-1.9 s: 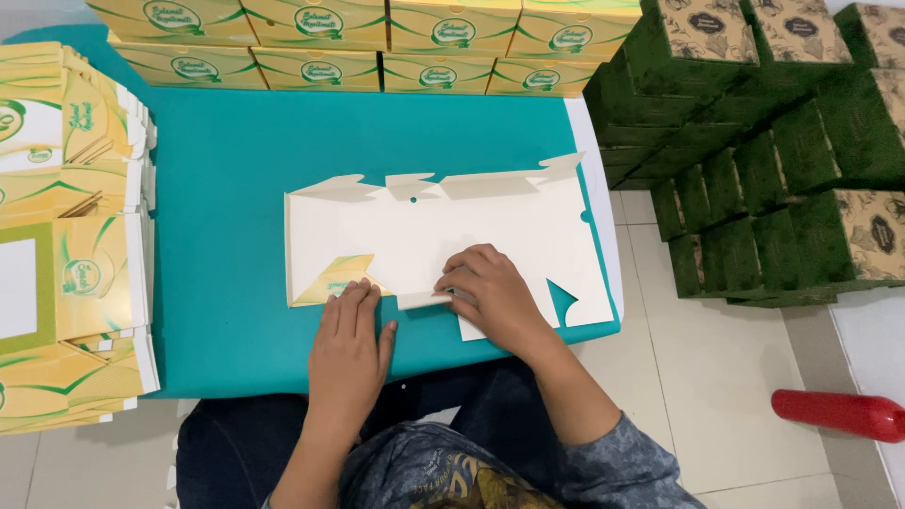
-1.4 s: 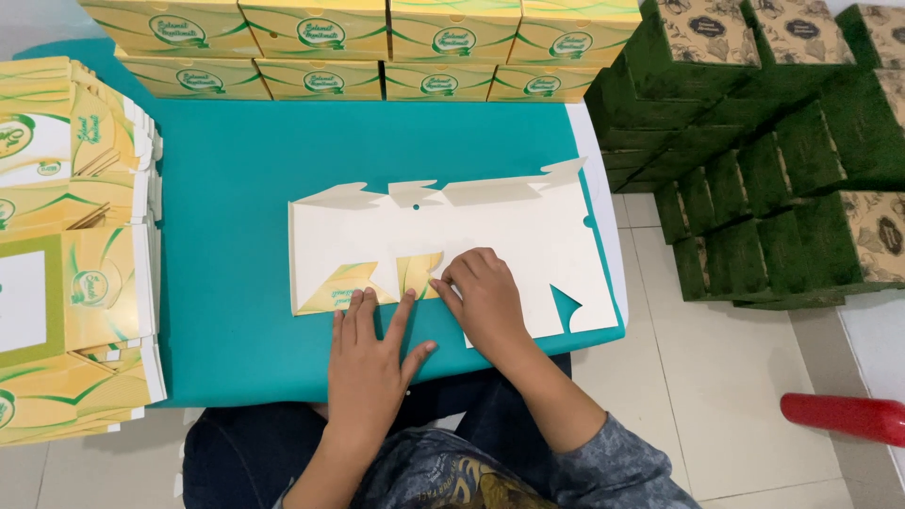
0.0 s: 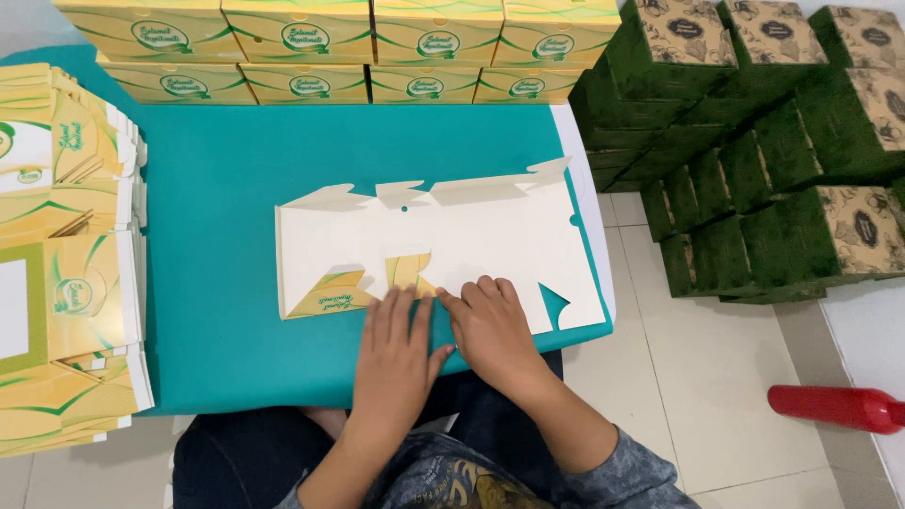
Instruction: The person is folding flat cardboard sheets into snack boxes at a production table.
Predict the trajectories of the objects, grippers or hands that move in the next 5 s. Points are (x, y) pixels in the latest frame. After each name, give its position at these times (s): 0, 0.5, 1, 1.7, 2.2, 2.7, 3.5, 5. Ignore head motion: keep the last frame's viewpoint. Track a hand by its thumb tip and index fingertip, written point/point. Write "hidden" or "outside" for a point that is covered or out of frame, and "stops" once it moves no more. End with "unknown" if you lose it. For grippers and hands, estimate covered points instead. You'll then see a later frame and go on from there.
yellow cardboard snack box: (433, 249) (431, 246) (431, 240) (432, 243) (433, 239) (426, 238) (391, 243) (369, 234)
left hand: (453, 345)/(427, 296) (475, 346)/(441, 289) (485, 344)/(446, 281) (474, 323)/(453, 288) (485, 341)/(454, 291) (542, 355)/(517, 277) (529, 356)/(491, 290) (449, 310)/(438, 286)
right hand: (455, 308)/(440, 287) (550, 303)/(526, 271) (527, 276)/(537, 275) (476, 317)/(462, 283) (514, 309)/(497, 280) (577, 302)/(548, 278) (531, 288)/(544, 282) (514, 302)/(506, 290)

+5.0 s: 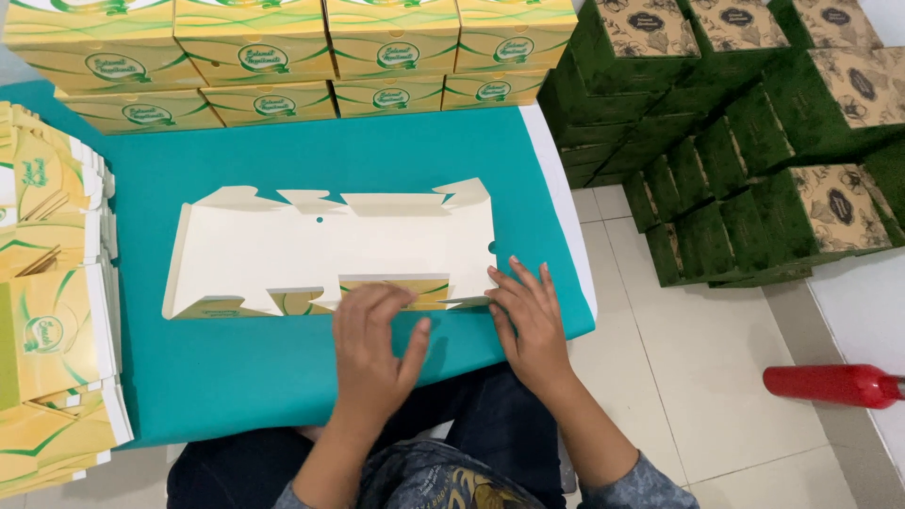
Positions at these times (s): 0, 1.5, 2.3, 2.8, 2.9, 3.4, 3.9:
yellow cardboard snack box: (339, 250) (331, 273) (330, 278) (327, 273) (328, 268) (348, 249) (349, 246)
left hand: (423, 321)/(410, 298) (435, 297)/(419, 292) (323, 360)/(300, 334) (337, 333)/(336, 328) (353, 322)/(351, 321) (394, 310)/(400, 309) (396, 317)/(400, 314)
right hand: (493, 307)/(484, 296) (453, 286)/(431, 275) (449, 297)/(431, 288) (439, 296)/(428, 289) (439, 296)/(426, 291) (437, 298)/(427, 298) (434, 299)/(424, 298)

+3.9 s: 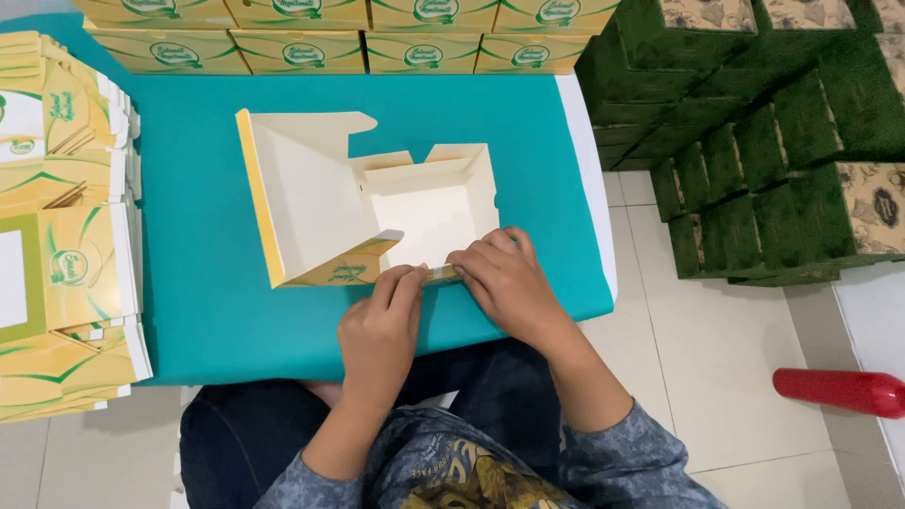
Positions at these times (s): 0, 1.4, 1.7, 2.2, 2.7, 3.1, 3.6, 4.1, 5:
yellow cardboard snack box: (375, 205) (396, 154) (399, 153) (404, 151) (397, 150) (398, 154) (397, 155) (399, 152) (402, 167)
left hand: (417, 281)/(422, 279) (397, 251)/(394, 237) (394, 251)/(397, 221) (403, 254)/(395, 237) (403, 254)/(393, 238) (382, 256)/(365, 255) (408, 253)/(393, 221) (416, 251)/(389, 218) (343, 120)/(332, 102)
right hand: (456, 266)/(446, 265) (431, 214)/(432, 202) (439, 206)/(447, 203) (439, 210)/(419, 199) (430, 222)/(403, 213) (430, 225)/(408, 218) (431, 225)/(407, 218) (425, 234)/(404, 223) (486, 107)/(474, 94)

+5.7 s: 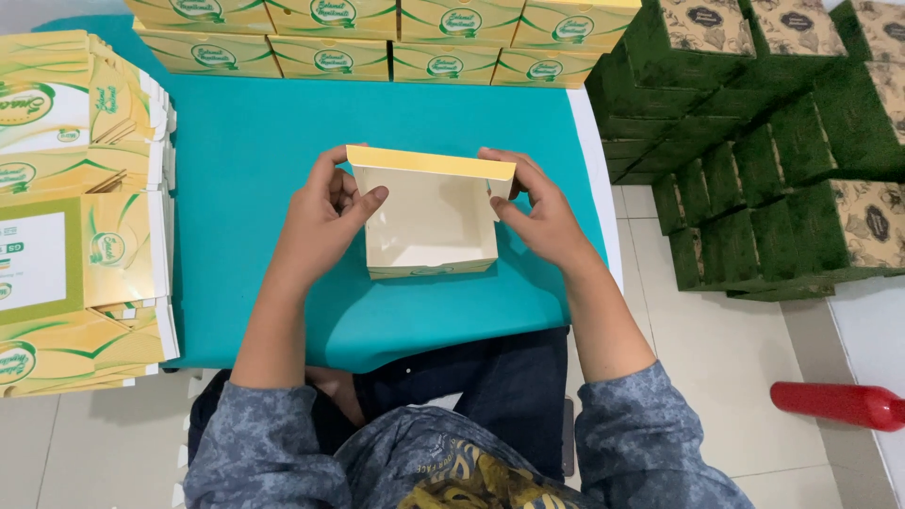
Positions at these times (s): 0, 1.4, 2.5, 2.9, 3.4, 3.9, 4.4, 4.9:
left hand: (379, 190)/(360, 156) (371, 195)/(358, 153) (365, 205)/(355, 158) (372, 222)/(357, 175) (379, 226)/(354, 170) (408, 261)/(363, 184) (403, 289)/(368, 197) (383, 271)/(393, 228)
right hand: (499, 201)/(483, 157) (501, 211)/(481, 163) (499, 214)/(482, 165) (493, 219)/(492, 161) (488, 226)/(495, 165) (477, 250)/(483, 185) (491, 268)/(483, 209) (490, 256)/(473, 240)

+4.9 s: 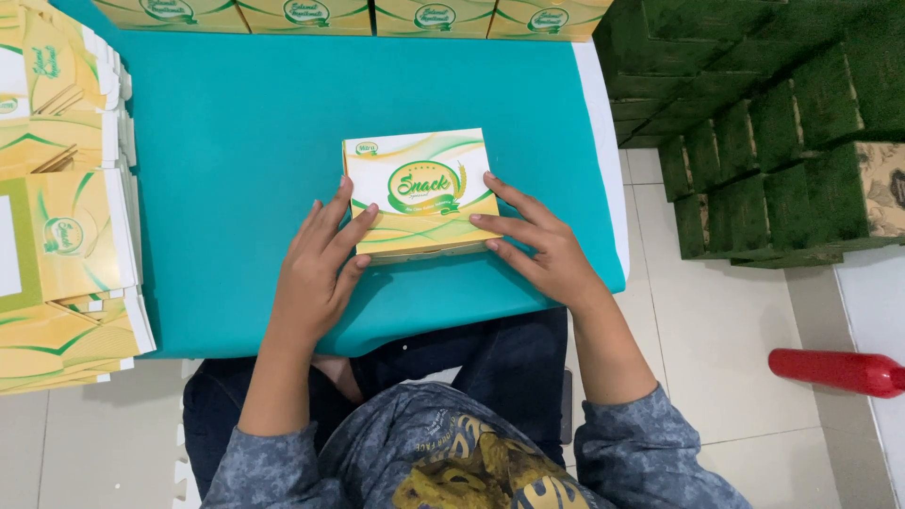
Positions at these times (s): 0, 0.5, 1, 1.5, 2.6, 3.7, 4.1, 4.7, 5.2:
yellow cardboard snack box: (421, 194) (425, 187) (427, 184) (430, 187) (430, 189) (522, 134) outside outside outside
left hand: (370, 258)/(380, 209) (386, 255)/(392, 215) (377, 248)/(361, 221) (381, 246)/(355, 204) (351, 158)/(356, 128) (491, 222)/(451, 149) (523, 285)/(507, 232) (519, 276)/(512, 240) (193, 321)/(144, 291)
right hand: (488, 238)/(468, 222) (497, 231)/(475, 218) (504, 226)/(494, 211) (500, 230)/(493, 216) (497, 236)/(492, 221) (536, 199)/(541, 166) outside outside (452, 259)/(464, 192)

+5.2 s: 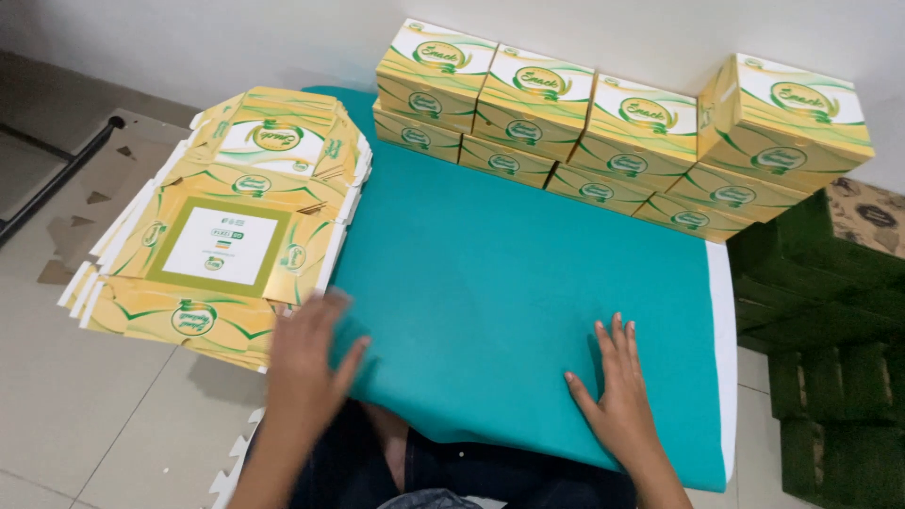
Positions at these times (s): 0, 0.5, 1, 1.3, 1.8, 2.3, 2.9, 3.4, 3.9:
flat yellow cardboard box sheet: (238, 209) (258, 212) (244, 199) (246, 245) (516, 320) (569, 324) (572, 308) (557, 301) (555, 301)
left hand: (365, 341)/(348, 305) (332, 364)/(278, 286) (214, 327)/(235, 307) (87, 365)/(89, 348) (400, 338)/(385, 316) (492, 452)/(478, 380) (506, 389)/(500, 379) (512, 355)/(500, 322) (544, 451)/(560, 393)
right hand: (568, 375)/(598, 321) (577, 368)/(607, 316) (579, 371)/(611, 319) (580, 367)/(613, 318) (621, 374)/(621, 341) (736, 343)/(756, 301) (651, 442)/(639, 434) (549, 429)/(552, 387) (574, 439)/(575, 397)

